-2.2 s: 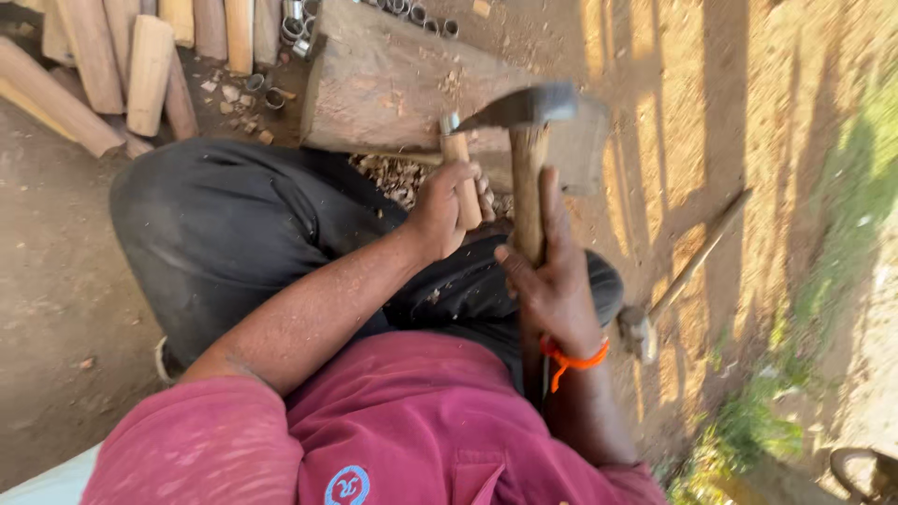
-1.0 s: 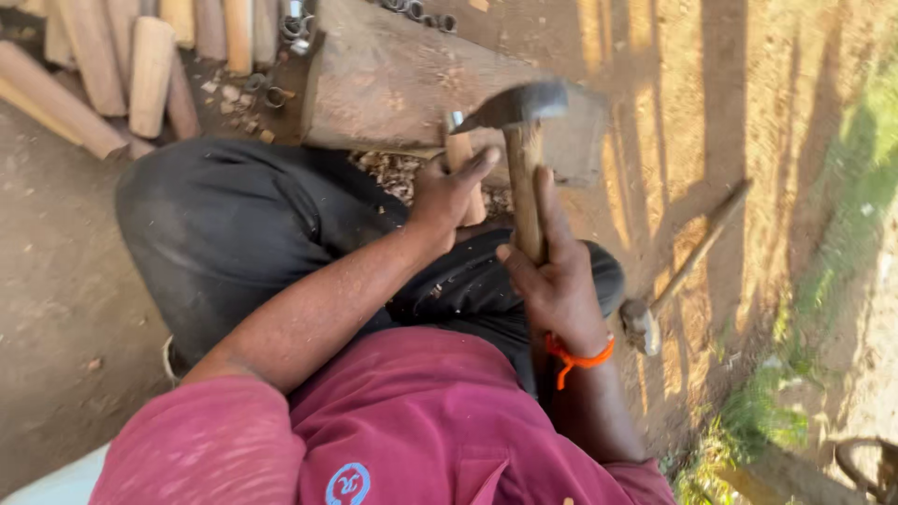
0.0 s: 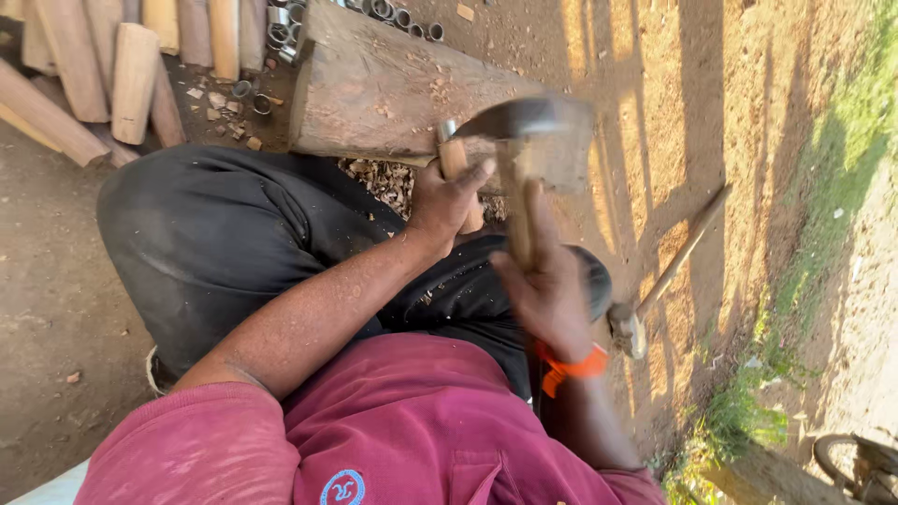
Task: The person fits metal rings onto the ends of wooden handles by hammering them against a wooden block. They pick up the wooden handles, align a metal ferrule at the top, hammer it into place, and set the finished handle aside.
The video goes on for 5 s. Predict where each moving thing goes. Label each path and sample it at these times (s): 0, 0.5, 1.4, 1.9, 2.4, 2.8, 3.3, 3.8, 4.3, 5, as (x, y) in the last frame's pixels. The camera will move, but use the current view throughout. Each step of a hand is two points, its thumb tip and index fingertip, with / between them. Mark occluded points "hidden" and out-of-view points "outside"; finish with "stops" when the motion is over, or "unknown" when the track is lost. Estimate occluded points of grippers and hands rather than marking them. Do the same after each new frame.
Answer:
wooden handle with metal ferrule: (457, 174) (453, 172) (454, 175) (451, 185) (487, 230) (501, 254) (483, 296) (176, 28) (375, 14) (414, 52)
long-handled adze: (523, 217) (611, 238) (613, 231) (560, 235) (577, 254) stops
short-handled hammer: hidden hidden hidden hidden hidden (624, 367) (624, 367) (624, 367) (516, 383) (797, 357)
left hand: (487, 164)/(482, 164) (473, 162)/(472, 169) (473, 175)/(469, 179) (474, 183)/(471, 186) (524, 219)/(517, 225) (551, 248)/(526, 250) (538, 273)/(518, 286) (338, 67)/(334, 84) (410, 31)/(399, 23) (450, 81)/(423, 69)
right hand: (498, 261)/(541, 180) (558, 275)/(575, 228) (559, 273)/(615, 212) (543, 244)/(585, 174) (468, 275)/(470, 247) (470, 304)/(469, 281) (460, 332)/(449, 314) (629, 255)/(645, 235) (530, 315)/(534, 304) (678, 329)/(800, 335)

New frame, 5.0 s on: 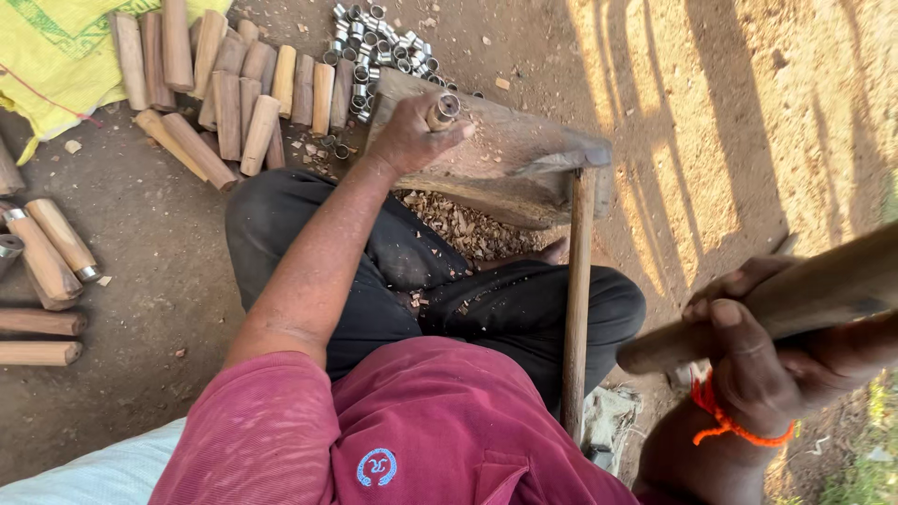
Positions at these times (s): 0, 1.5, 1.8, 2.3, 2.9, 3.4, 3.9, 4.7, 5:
wooden handle with metal ferrule: (442, 114) (445, 108) (443, 109) (442, 109) (446, 107) (437, 115) (439, 110) (427, 185) (429, 182)
short-handled hammer: (814, 292) (642, 103) (546, 135) (610, 169) (556, 154) (572, 157) (620, 144) (535, 188) (462, 181)
left hand: (471, 129)/(451, 126) (470, 125)/(457, 114) (469, 123)/(458, 110) (467, 125)/(453, 116) (468, 128)/(459, 114) (469, 130)/(459, 116) (466, 124)/(451, 112) (454, 168)/(447, 176) (456, 171)/(448, 178)
right hand: (716, 313)/(851, 295) (631, 196)/(642, 128) (553, 201)/(549, 134) (558, 213)/(588, 161) (563, 212)/(565, 109) (567, 225)/(581, 121) (591, 233)/(643, 135) (517, 241)/(576, 158) (481, 229)/(470, 150)

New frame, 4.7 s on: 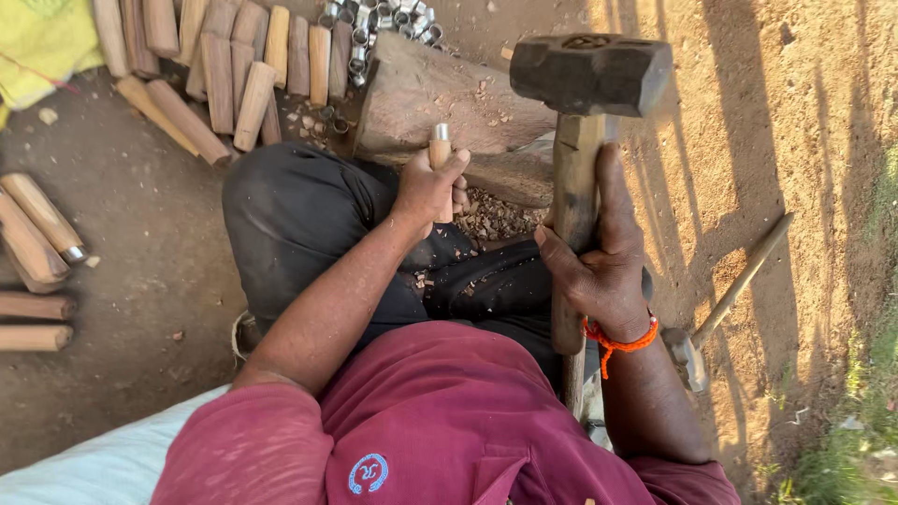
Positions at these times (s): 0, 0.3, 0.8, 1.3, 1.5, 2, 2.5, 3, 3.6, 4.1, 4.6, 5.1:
wooden handle with metal ferrule: (441, 170) (442, 167) (440, 162) (459, 106) (456, 108) (454, 104) (439, 103) (464, 158) (382, 87) (330, 115) (373, 97) (430, 73)
long-handled adze: (572, 365) (572, 365) (572, 365) (572, 365) (572, 365) (572, 365) (572, 365) (572, 365) (601, 264) (584, 280) (583, 180) (533, 163)
short-handled hammer: (578, 182) (494, 172) (499, 167) (844, 294) (538, 187) (536, 176) (545, 274) (514, 294) (508, 287) stops
left hand: (470, 153)/(461, 161) (471, 156)/(462, 163) (470, 158)/(458, 162) (476, 111)/(463, 98) (470, 113)/(466, 94) (476, 103)/(465, 80) (464, 114)/(462, 87) (471, 120)/(477, 113) (381, 47)/(373, 56) (353, 130)/(326, 118) unknown
right hand: (542, 233)/(612, 149) (500, 218)/(494, 137) (505, 223)/(507, 137) (688, 263)/(825, 196) (552, 223)/(589, 138) (531, 230)/(554, 131) (527, 291)/(550, 208) (500, 279)/(507, 240) (528, 243)/(571, 187) (508, 262)/(535, 189) (550, 229)/(565, 160) (524, 215)/(544, 125)

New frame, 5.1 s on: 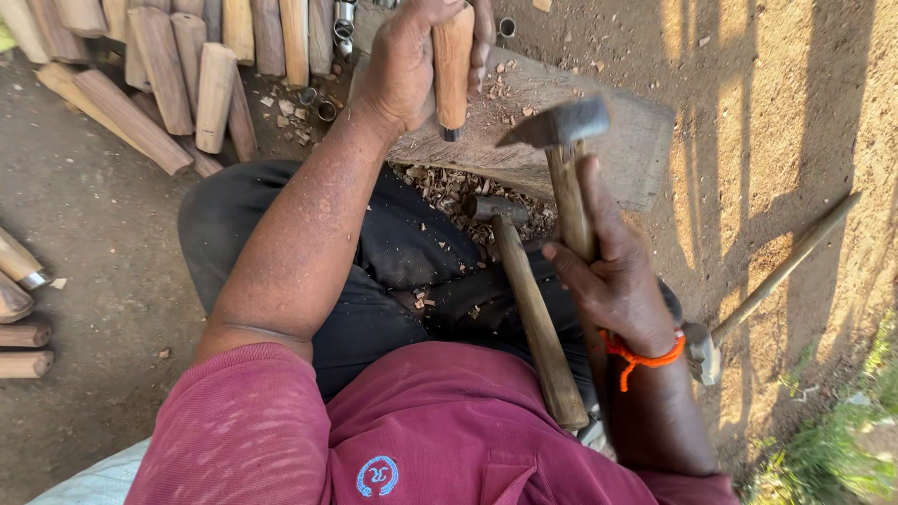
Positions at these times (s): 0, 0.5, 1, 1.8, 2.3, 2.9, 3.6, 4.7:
wooden handle with metal ferrule: (452, 67) (460, 75) (458, 76) (467, 85) (466, 90) (464, 92) (454, 91) (479, 82)
long-handled adze: (575, 231) (536, 158) (483, 158) (527, 206) (471, 208) (468, 229) (644, 287) (638, 307)
left hand: (452, 2)/(480, 32) (477, 22)/(484, 58) (479, 23)/(486, 49) (503, 42)/(498, 50) (511, 55)/(500, 62) (502, 47)/(492, 60) (480, 39)/(480, 58) (524, 104)/(482, 104)
right hand: (551, 251)/(594, 158) (544, 240)/(581, 137) (533, 243)/(568, 145) (555, 260)/(610, 156) (542, 253)/(578, 164) (524, 251)/(553, 157) (526, 236)/(566, 153) (523, 234)/(565, 152)

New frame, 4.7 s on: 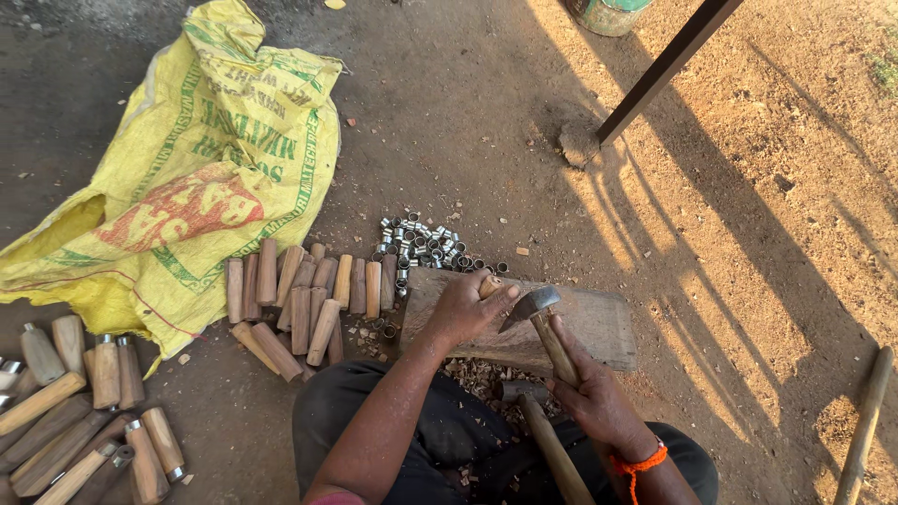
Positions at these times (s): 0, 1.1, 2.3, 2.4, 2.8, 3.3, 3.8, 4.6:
wooden handle with metal ferrule: (485, 290) (460, 292) (452, 290) (454, 292) (456, 295) (457, 297) (450, 292) (480, 315)
left hand: (514, 294)/(494, 304) (475, 272)/(468, 294) (457, 274)/(457, 287) (459, 275)/(457, 289) (461, 277)/(462, 290) (462, 277)/(463, 292) (451, 275)/(453, 280) (485, 313)/(467, 287)

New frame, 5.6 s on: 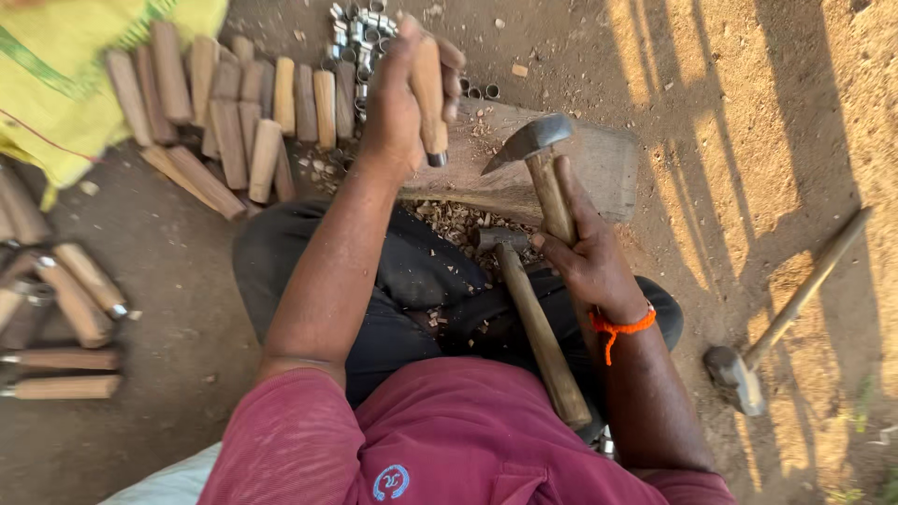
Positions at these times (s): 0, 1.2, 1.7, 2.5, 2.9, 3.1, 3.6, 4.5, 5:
wooden handle with metal ferrule: (429, 98) (440, 129) (463, 166) (450, 129) (451, 132) (448, 129) (447, 133) (459, 137) (451, 132)
long-handled adze: (557, 224) (511, 218) (543, 256) (551, 229) (574, 226) (518, 213) (517, 218) (517, 215) (533, 219)
left hand: (411, 30)/(454, 58) (447, 87)/(454, 105) (473, 116)/(479, 130) (445, 76)/(462, 100) (458, 94)/(468, 117) (454, 91)/(464, 111) (458, 93)/(463, 114) (473, 96)/(474, 114) (460, 89)/(462, 103)
right hand: (538, 246)/(563, 166) (503, 245)/(504, 151) (531, 277)/(534, 198) (536, 249)/(555, 171) (546, 256)/(568, 154) (519, 242)/(521, 150) (513, 243)/(513, 155) (513, 242)/(509, 157) (523, 242)/(526, 156)

